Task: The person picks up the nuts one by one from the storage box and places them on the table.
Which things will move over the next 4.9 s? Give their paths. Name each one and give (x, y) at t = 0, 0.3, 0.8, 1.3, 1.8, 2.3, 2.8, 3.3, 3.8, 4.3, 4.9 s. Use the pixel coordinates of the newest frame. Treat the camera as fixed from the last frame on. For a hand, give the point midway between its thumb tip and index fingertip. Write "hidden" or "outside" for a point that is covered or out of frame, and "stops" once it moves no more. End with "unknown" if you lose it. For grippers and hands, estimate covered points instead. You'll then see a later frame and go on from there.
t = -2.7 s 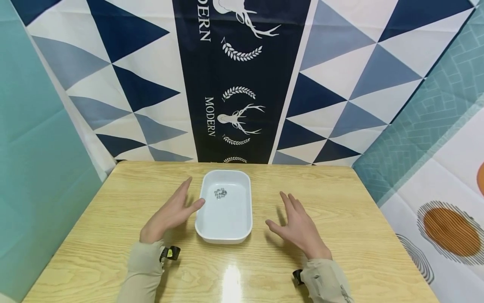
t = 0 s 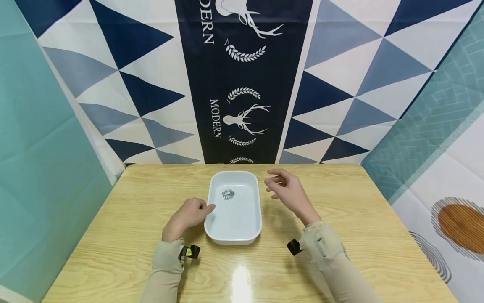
right hand: (273, 176) (270, 176) (260, 175) (252, 175) (242, 177) (236, 181) (237, 187) (240, 192) (239, 196) stops

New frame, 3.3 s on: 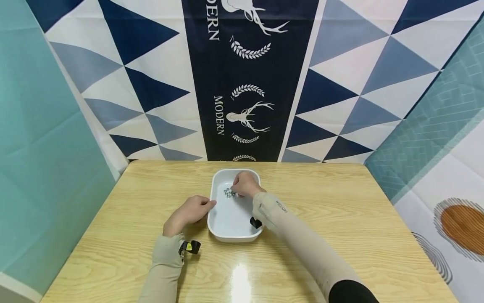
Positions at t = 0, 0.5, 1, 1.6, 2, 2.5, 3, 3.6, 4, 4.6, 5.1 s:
small metal nut: hidden hidden hidden hidden (233, 195) (232, 191) (234, 187) (242, 183) (249, 180) (262, 179) (268, 178)
right hand: (242, 189) (242, 193) (242, 194) (242, 194) (242, 195) (243, 192) (244, 187) (252, 182) (260, 179) (273, 178) (279, 177)

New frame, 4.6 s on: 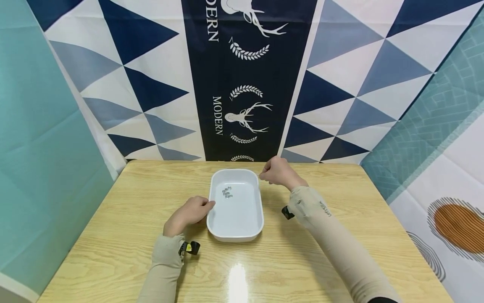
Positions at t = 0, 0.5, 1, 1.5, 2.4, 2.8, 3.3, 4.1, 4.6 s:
small metal nut: (260, 178) (266, 178) (273, 177) (280, 179) (286, 182) (286, 184) (287, 186) (286, 189) (286, 191)
right hand: (271, 178) (277, 177) (283, 177) (290, 179) (297, 182) (297, 184) (298, 186) (299, 190) (297, 191)

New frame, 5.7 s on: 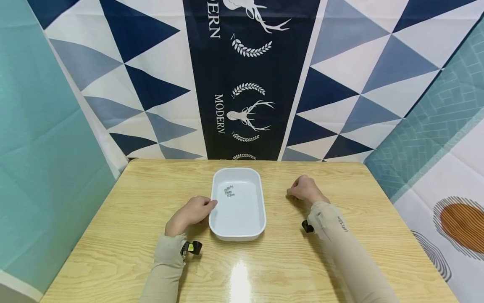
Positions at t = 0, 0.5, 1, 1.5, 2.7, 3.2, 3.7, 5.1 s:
right hand: (298, 194) (298, 195) (298, 195) (298, 194) (297, 189) (290, 187) (284, 184) (275, 188)

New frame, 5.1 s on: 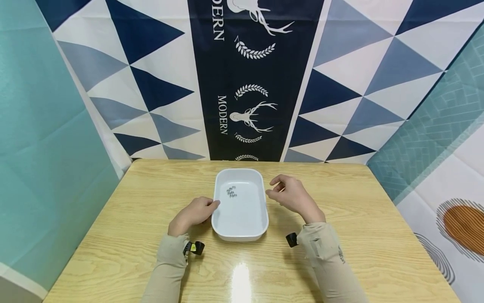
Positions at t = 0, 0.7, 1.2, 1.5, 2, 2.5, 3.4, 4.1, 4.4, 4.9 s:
right hand: (277, 189) (270, 191) (266, 192) (266, 191) (261, 187) (257, 182) (251, 179) (241, 179) stops

